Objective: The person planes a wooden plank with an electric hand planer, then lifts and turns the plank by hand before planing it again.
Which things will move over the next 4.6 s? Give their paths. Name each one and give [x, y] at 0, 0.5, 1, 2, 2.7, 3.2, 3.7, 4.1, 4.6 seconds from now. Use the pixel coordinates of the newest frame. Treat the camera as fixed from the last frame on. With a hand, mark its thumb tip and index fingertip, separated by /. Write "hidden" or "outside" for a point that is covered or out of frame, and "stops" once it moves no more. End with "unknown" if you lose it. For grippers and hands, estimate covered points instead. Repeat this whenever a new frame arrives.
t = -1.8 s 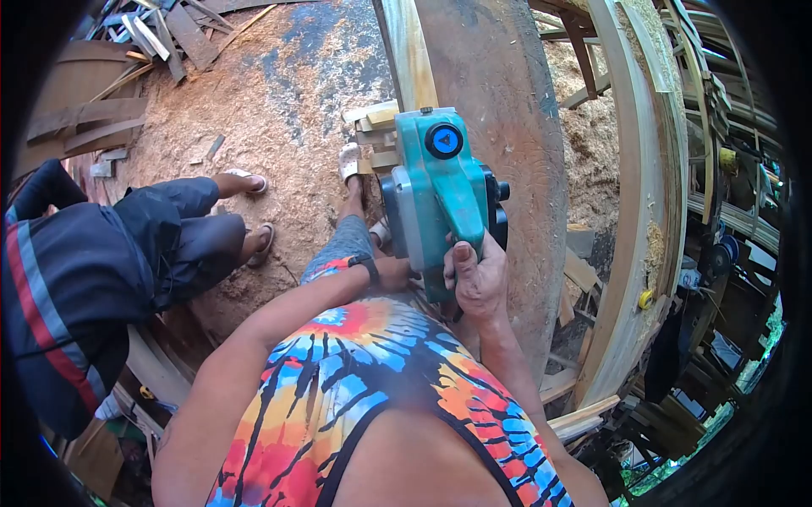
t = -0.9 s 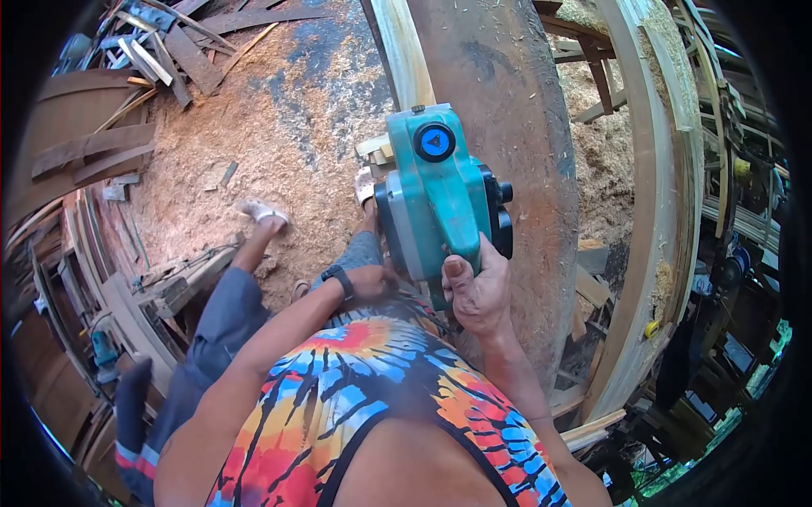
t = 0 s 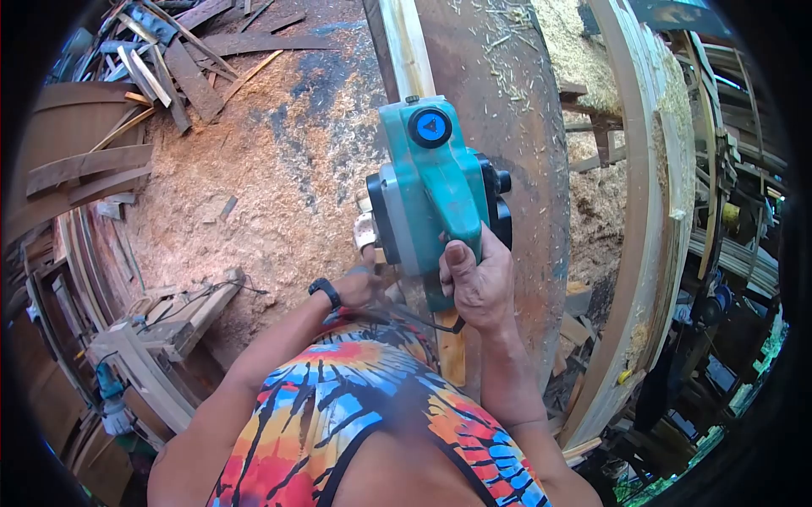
teal electric hand planer: [438, 193] [414, 89] [385, 6] [483, 360] [461, 426] [459, 419] [460, 410] [459, 390] [460, 371]
black power cord: [421, 322] [424, 275] [418, 190] hidden hidden [443, 428] [451, 424] [449, 413] [441, 400]
left hand: [374, 292]/[377, 293] [368, 269]/[375, 264] [365, 251]/[370, 243] [363, 323]/[361, 316] [379, 366]/[377, 358] [377, 370]/[377, 364] [380, 367]/[380, 360] [383, 365]/[382, 352] [396, 350]/[391, 334]
right hand: [453, 244]/[441, 236] [433, 99]/[430, 129] outside/[403, 1] [487, 399]/[492, 377] [457, 452]/[464, 434] [450, 444]/[461, 430] [450, 436]/[460, 423] [447, 423]/[460, 410] [445, 405]/[458, 394]

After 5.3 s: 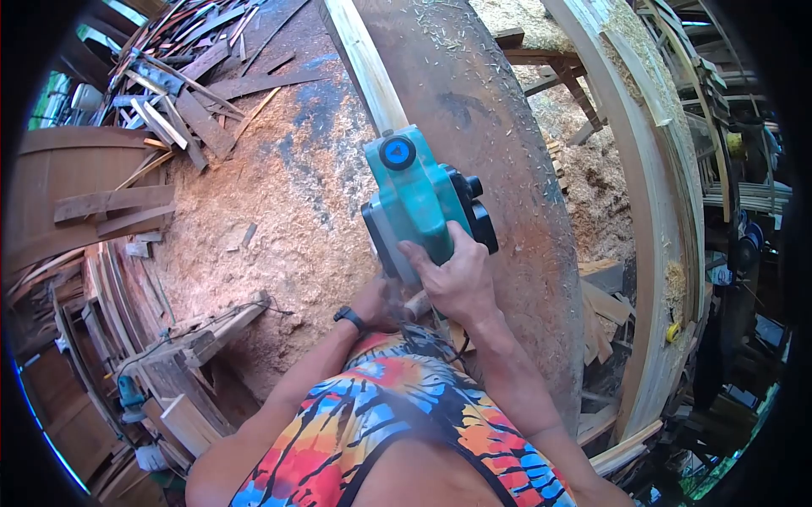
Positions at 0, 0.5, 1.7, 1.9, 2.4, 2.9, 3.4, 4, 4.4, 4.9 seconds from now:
teal electric hand planer: [424, 203] [387, 120] outside outside [393, 114] [544, 290] [551, 301] [539, 269] [543, 299] [554, 313]
long pale wooden plank: [373, 79] [373, 79] [373, 79] [373, 79] [373, 79] [373, 79] [417, 220] [389, 251] [397, 411] [431, 325]
black power cord: [457, 347] [446, 319] [360, 131] [336, 103] [436, 297] [485, 357] stops
left hand: [400, 302]/[391, 295] [382, 269]/[366, 264] [336, 166]/[330, 166] [338, 175]/[335, 172] [359, 270]/[352, 276] [448, 245]/[406, 214] [472, 317]/[421, 287] [444, 329]/[404, 297] [461, 451]/[431, 402] outside/[393, 497]
right hand: [405, 244]/[427, 237] [368, 147]/[395, 154] outside outside [399, 154]/[411, 128] [562, 296]/[556, 300] [560, 294]/[556, 291] [553, 254]/[551, 233] [565, 284]/[560, 267] [560, 302]/[557, 300]

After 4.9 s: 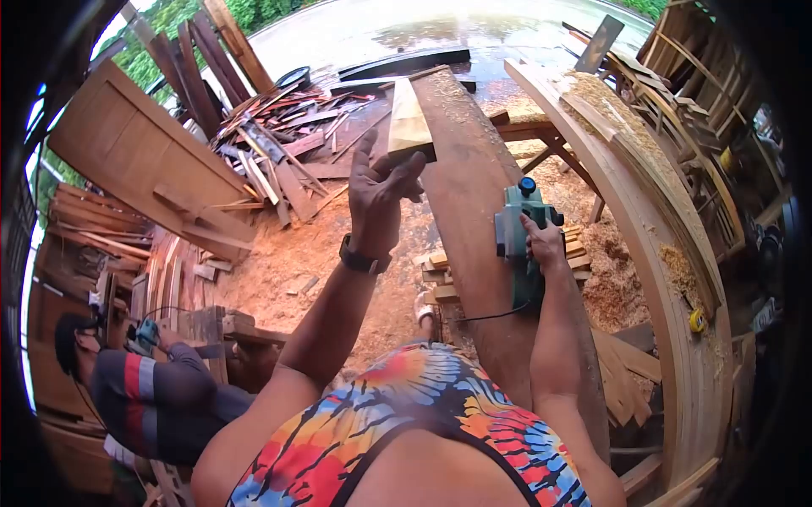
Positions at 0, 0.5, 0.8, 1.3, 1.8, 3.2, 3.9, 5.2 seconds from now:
long pale wooden plank: [407, 117] [413, 103] [414, 105] [427, 135] [421, 169] [409, 108] [407, 114] [423, 176]
left hand: [417, 159]/[382, 132] [425, 128]/[392, 112] [425, 133]/[398, 118] [390, 135]/[431, 144] [444, 227]/[466, 227] [415, 124]/[438, 121] [415, 134]/[427, 123] [452, 207]/[454, 222]

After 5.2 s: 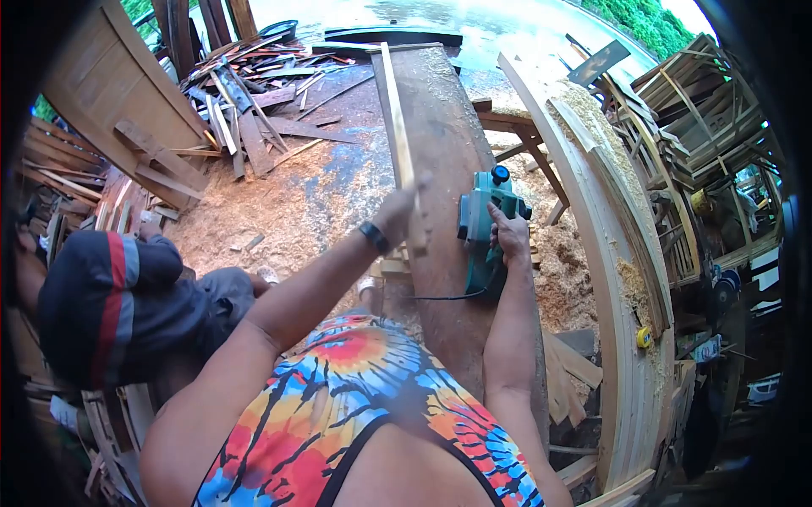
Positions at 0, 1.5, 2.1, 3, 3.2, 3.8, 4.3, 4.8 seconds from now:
teal electric hand planer: [491, 226] [435, 251] [417, 204] [379, 56] [387, 66] [408, 174] [422, 245] [425, 242]
long pale wooden plank: [401, 142] [414, 185] [409, 143] stops
black power cord: [444, 298] hidden hidden [373, 171] [382, 146] hidden hidden hidden
left hand: [425, 179]/[421, 195] [408, 140]/[397, 151] [378, 149]/[384, 162] [362, 184]/[367, 185] [361, 197]/[360, 202] [394, 153]/[395, 144] [432, 226]/[428, 211] [403, 183]/[404, 183]
right hand: [490, 204]/[494, 216] [444, 261]/[447, 273] [410, 222]/[422, 232] [378, 35]/[384, 47] [378, 28]/[383, 41] [409, 174]/[412, 196] [423, 246]/[416, 267] [441, 258]/[430, 283]

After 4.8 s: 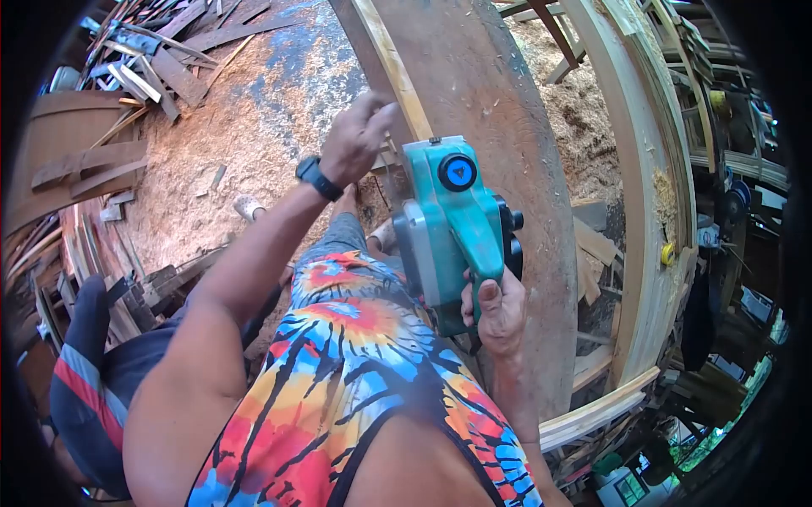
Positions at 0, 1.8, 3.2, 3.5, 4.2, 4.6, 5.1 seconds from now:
teal electric hand planer: [457, 228] outside outside outside [415, 128] outside outside
black power cord: hidden [330, 79] [323, 64] [311, 10] [378, 230] [349, 167] [304, 25]
left hand: [393, 111]/[392, 103] [313, 134]/[310, 144] [303, 100]/[299, 107] [300, 77]/[300, 86] [355, 204]/[344, 206] [312, 155]/[305, 165] [281, 81]/[297, 91]
right hand: [493, 280]/[468, 279] outside unknown

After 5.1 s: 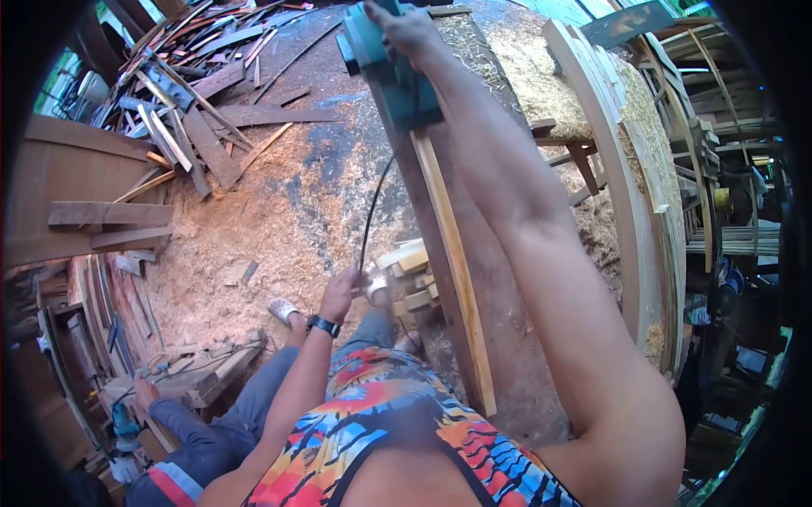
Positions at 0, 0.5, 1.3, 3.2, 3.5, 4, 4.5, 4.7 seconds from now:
teal electric hand planer: [388, 63] [517, 321] [553, 394] hidden [557, 394] stops
long pale wooden plank: [447, 228] [447, 228] [463, 320] [574, 319] [567, 326] [541, 333] [579, 315] [583, 311]
black power cord: [376, 203] [463, 382] [496, 439] stops
left hand: [353, 267]/[365, 274] [398, 349]/[390, 345] [484, 397]/[450, 369] outside outside outside outside outside
right hand: [367, 13]/[382, 34] [534, 356]/[538, 342] [568, 393]/[563, 388] unknown

